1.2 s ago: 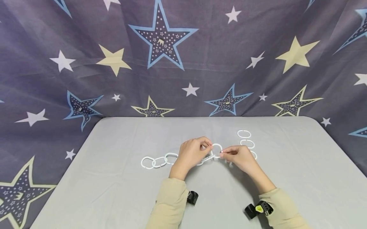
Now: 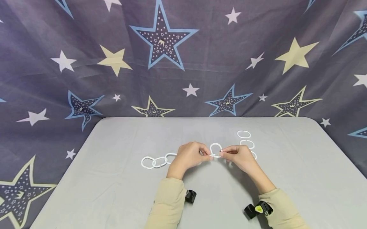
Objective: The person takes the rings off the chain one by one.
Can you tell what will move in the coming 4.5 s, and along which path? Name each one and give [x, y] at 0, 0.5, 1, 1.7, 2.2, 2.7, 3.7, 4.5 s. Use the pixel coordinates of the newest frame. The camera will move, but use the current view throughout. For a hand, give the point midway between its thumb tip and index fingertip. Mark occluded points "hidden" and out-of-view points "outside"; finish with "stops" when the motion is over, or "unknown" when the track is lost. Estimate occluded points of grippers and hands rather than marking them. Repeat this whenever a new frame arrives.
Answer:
white plastic ring: [216, 150] [214, 149] [214, 152] [213, 159] [211, 161] [210, 163] [211, 168] [219, 161]
left hand: [208, 157] [207, 155] [205, 153] [204, 151] stops
right hand: [217, 153] [216, 150] [215, 151] [212, 155] [211, 158] [209, 160] [209, 163] [217, 157]

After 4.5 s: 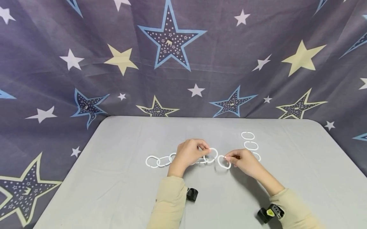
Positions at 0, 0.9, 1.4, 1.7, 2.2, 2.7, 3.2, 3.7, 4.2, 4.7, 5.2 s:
white plastic ring chain: [171, 160] [170, 159] [171, 159] [171, 159] [171, 159] [171, 159] [171, 159] [170, 160] [187, 162] stops
white plastic ring: [224, 162] [231, 137] stops
left hand: [207, 150] [206, 149] [206, 149] [206, 149] [207, 149] [207, 150] [208, 150] [208, 149] [199, 152] [194, 161] [194, 161]
right hand: [221, 158] [229, 133] [229, 132] [229, 132] [228, 131] [221, 141] [214, 151] stops

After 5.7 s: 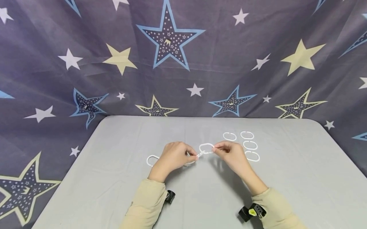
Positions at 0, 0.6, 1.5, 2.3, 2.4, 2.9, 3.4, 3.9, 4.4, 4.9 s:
white plastic ring: [206, 148] [199, 147] [210, 142] [227, 143] [228, 144] stops
left hand: [194, 157] [194, 151] [194, 151] [193, 151] [193, 151] [193, 151] [192, 151] [192, 150] [191, 150] [187, 152]
right hand: [209, 149] [201, 148] [212, 143] [230, 142] [230, 142] [232, 145] [232, 143] [212, 144] [199, 148] [199, 149]

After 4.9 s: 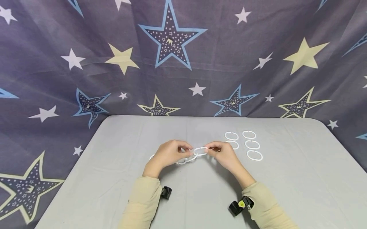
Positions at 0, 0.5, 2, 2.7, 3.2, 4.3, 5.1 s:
white plastic ring: [201, 151] [201, 150] [198, 155] [201, 154] [221, 150] [236, 154] [234, 155]
white plastic ring: [190, 157] [190, 156] [192, 154] [191, 152] stops
left hand: [189, 152] [185, 160] [187, 156] [185, 153] stops
right hand: [201, 149] [201, 148] [194, 152] [199, 150] [221, 146] [236, 151] [235, 150]

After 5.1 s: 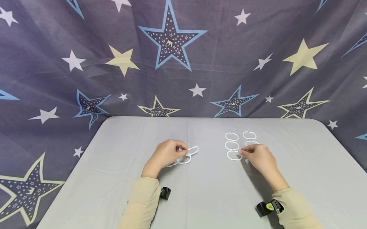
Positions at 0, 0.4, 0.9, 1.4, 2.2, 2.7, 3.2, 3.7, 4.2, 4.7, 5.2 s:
white plastic ring chain: [183, 159] [183, 159] [183, 159] [183, 159] [180, 161] [175, 162] [176, 161] [176, 161] [174, 158] stops
white plastic ring: [192, 151] [192, 151] [193, 151] [192, 151] [192, 151] [192, 150] [191, 150] [191, 150] [186, 151] [183, 155] [183, 154]
left hand: [184, 151] [184, 151] [184, 151] [184, 151] [183, 151] [181, 151] [179, 153] [178, 154] [177, 150] stops
right hand: [235, 150] [229, 150] [213, 147] [198, 145] [192, 147] [192, 148] [192, 148] [191, 148] [187, 152] [185, 156] [185, 157]

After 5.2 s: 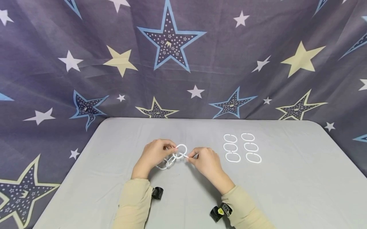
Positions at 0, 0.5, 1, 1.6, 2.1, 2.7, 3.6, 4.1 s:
white plastic ring: [181, 156] [182, 156] [190, 153] [205, 139] [212, 136] stops
right hand: [184, 158] [184, 158] [190, 151] [206, 137] [213, 134] [212, 136] [199, 141] [185, 148]

